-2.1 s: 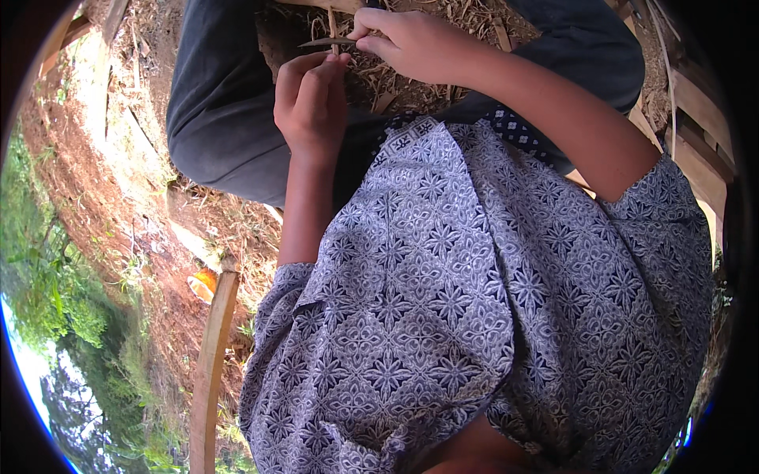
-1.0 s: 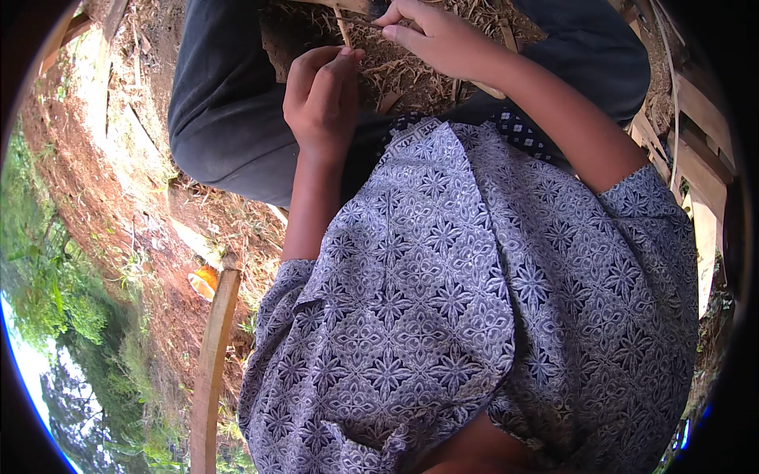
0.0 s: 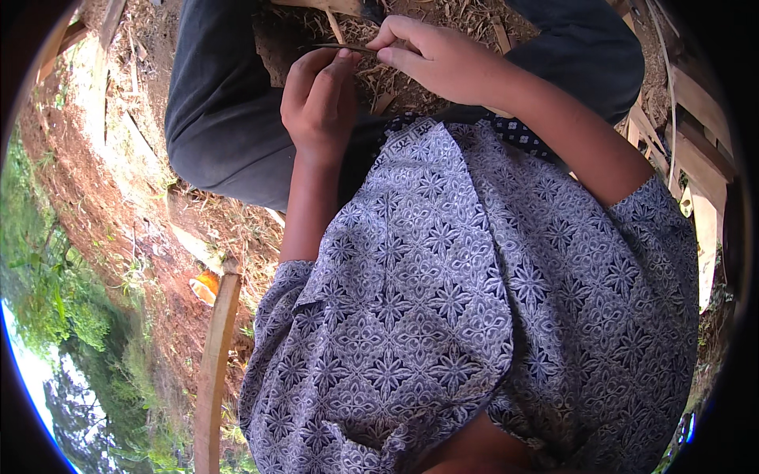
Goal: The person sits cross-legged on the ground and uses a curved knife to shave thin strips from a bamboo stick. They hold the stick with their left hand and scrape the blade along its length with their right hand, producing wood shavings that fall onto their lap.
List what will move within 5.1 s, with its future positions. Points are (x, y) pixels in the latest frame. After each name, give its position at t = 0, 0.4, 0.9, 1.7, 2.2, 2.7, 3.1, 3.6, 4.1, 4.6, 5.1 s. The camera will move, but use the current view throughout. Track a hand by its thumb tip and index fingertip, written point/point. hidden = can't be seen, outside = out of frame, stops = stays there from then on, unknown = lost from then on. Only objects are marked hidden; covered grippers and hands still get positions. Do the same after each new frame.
thin bamboo stick: (336, 28) (336, 28) (343, 30) (343, 30) (339, 31) (338, 29) (334, 27) (338, 28) (340, 29) (350, 37) (347, 30)
curved knife with wooden handle: (362, 49) (354, 40) (384, 26) (356, 9) (370, 27) (355, 46) (342, 37) (341, 23) (339, 15) (429, 45) (358, 10)
left hand: (350, 55)/(352, 55) (352, 56)/(353, 54) (362, 60)/(363, 56) (364, 59)/(357, 58) (354, 59)/(353, 57) (351, 65)/(359, 53) (344, 57)/(348, 57) (348, 57)/(350, 54) (354, 58)/(358, 54) (370, 68)/(369, 68) (366, 60)/(365, 65)
right hand: (385, 54)/(383, 48) (370, 46)/(369, 37) (398, 34)/(395, 26) (363, 19)/(379, 17) (381, 44)/(382, 33) (372, 51)/(371, 41) (357, 44)/(361, 35) (351, 31)/(353, 22) (347, 16)/(351, 11) (385, 11)/(388, 20) (367, 14)/(378, 14)

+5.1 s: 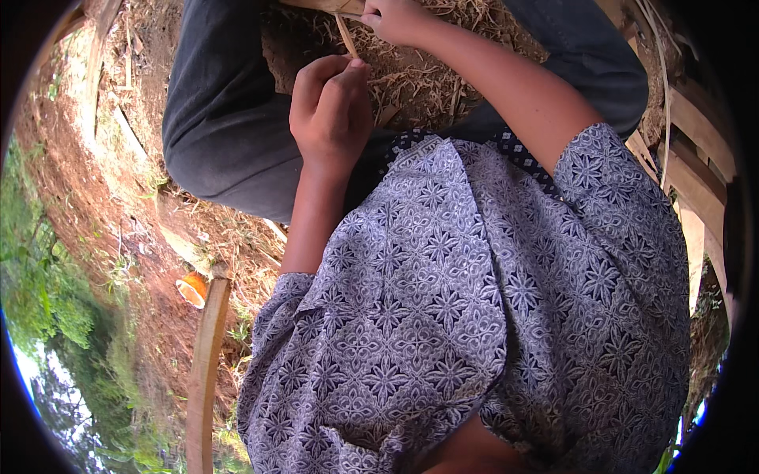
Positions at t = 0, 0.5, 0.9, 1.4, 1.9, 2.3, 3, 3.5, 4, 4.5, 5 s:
curved knife with wooden handle: (355, 15) (363, 22) (348, 36) (342, 18) (435, 52) (365, 33) (443, 52) (365, 21) (449, 52) (348, 14) (361, 16)
left hand: (362, 64)/(361, 69) (354, 67)/(357, 66) (348, 62)/(349, 63) (356, 65)/(357, 65) (365, 71)/(370, 68) (361, 66)/(369, 59) (377, 70)/(384, 62) (373, 73)/(388, 59) (340, 59)/(337, 62) (362, 62)/(364, 62) (357, 55)/(357, 57)
right hand: (363, 20)/(373, 20) (373, 28)/(377, 29) (359, 44)/(370, 40) (349, 21)/(357, 20) (378, 15)/(383, 21) (378, 38)/(385, 36) (386, 11)/(392, 18) (379, 24)/(383, 24) (387, 15)/(393, 23) (360, 17)/(369, 16) (367, 15)/(373, 13)

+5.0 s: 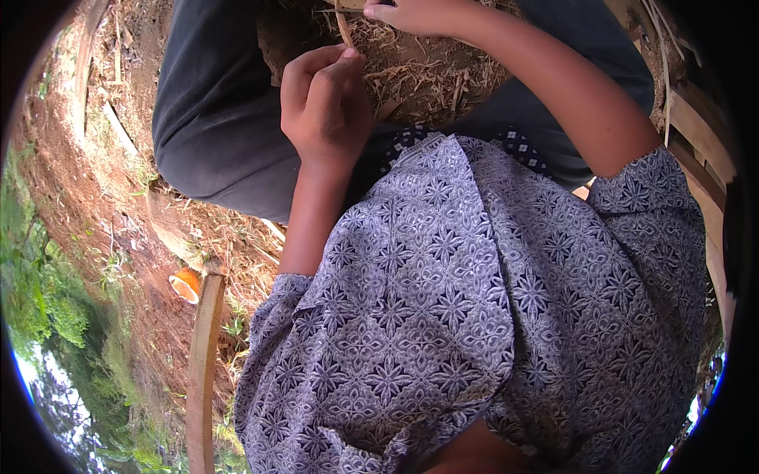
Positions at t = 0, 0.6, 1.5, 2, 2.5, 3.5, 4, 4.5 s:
curved knife with wooden handle: (356, 11) (423, 24) (390, 7) outside outside outside outside outside
left hand: (354, 55)/(355, 58) (360, 69)/(366, 67) (356, 70)/(370, 59) (372, 77)/(393, 59) (383, 81)/(401, 60) (378, 81)/(391, 58) (374, 76)/(384, 55) (372, 78)/(381, 58)
right hand: (362, 10)/(368, 8) outside outside outside outside outside outside outside

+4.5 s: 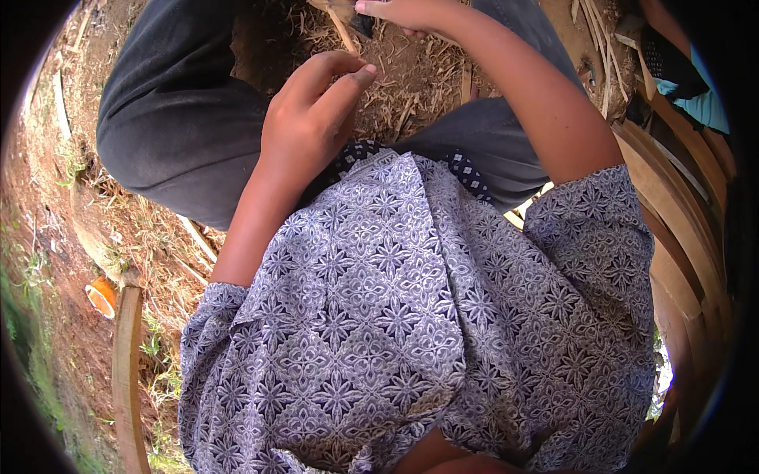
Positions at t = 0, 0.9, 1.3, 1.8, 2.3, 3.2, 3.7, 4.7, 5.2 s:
thin bamboo stick: (344, 33) (347, 33) (351, 36) (350, 35) (353, 37) (353, 34) (348, 34) (270, 9) (267, 24)
curved knife with wooden handle: (350, 5) (361, 17) (367, 24) (365, 19) (363, 15) (364, 7) (350, 16) (324, 33) (276, 32)
left hand: (352, 88)/(372, 70) (358, 101)/(387, 78) (358, 102)/(389, 79) (361, 104)/(389, 84) (361, 103)/(393, 80) (359, 99)/(393, 75) (358, 97)/(387, 73) outside (222, 30)/(223, 23)
right hand: (363, 10)/(372, 13) outside (380, 24)/(395, 27) (357, 2)/(369, 5) (376, 16)/(389, 21) (375, 6)/(388, 10) (361, 2)/(376, 5) (322, 52)/(324, 28) (283, 41)/(280, 35)

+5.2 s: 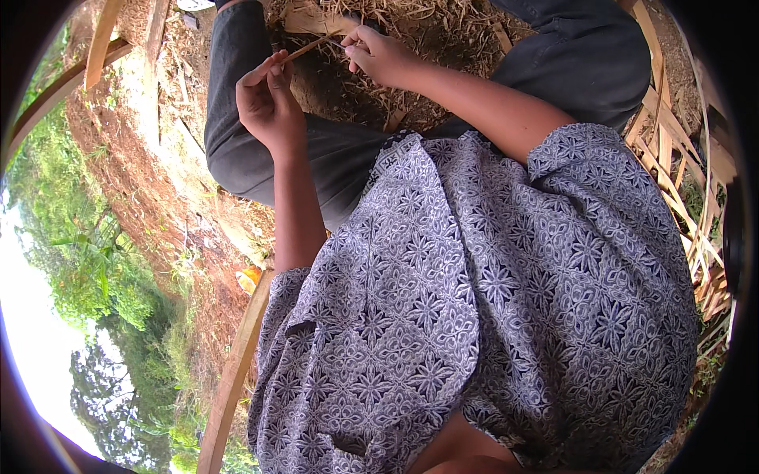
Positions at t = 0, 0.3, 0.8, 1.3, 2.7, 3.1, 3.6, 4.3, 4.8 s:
thin bamboo stick: (310, 46) (312, 47) (314, 42) (314, 41) (331, 57) (344, 34) (371, 38) (383, 38) (378, 32)
curved knife with wooden handle: (338, 44) (336, 42) (350, 36) (339, 40) (373, 50) (365, 45) (382, 33) (390, 27) (403, 15)
left hand: (272, 66)/(271, 60) (285, 62)/(281, 58) (283, 61)/(279, 57) (283, 59)/(277, 56) (326, 88)/(318, 84) (358, 64)/(352, 65) (385, 61)/(387, 57) (399, 65)/(404, 59) (407, 66)/(411, 58)
right hand: (347, 50)/(345, 44) (344, 50)/(346, 44) (350, 45)/(355, 39) (346, 48)/(348, 45) (375, 59)/(367, 48) (385, 44)/(389, 38) (398, 30)/(411, 23) (402, 27)/(414, 22) (414, 14)/(426, 10)

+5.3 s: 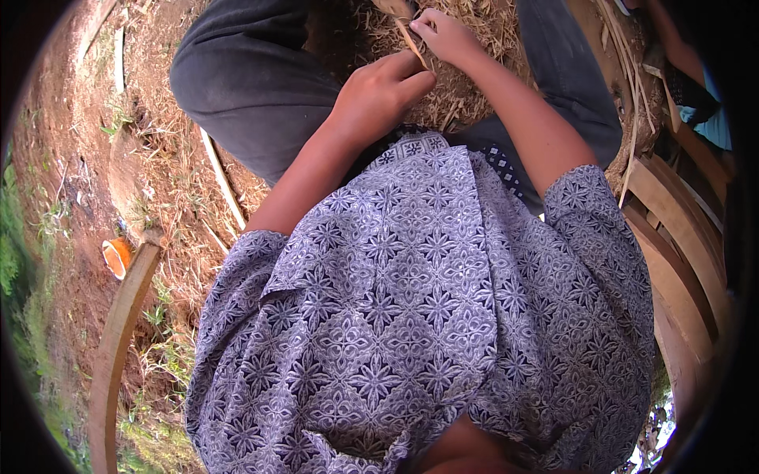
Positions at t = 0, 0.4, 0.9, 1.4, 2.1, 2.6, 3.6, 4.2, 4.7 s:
curved knife with wooden handle: (406, 21) (437, 42) (415, 34) (411, 11) (426, 45) (414, 30) (410, 20) (414, 24) hidden
right hand: (413, 25)/(423, 24) (443, 45)/(450, 49) (429, 40)/(439, 40) (423, 14)/(429, 17) (437, 52)/(442, 51) (426, 33)/(431, 35) (422, 20)/(428, 24) stops

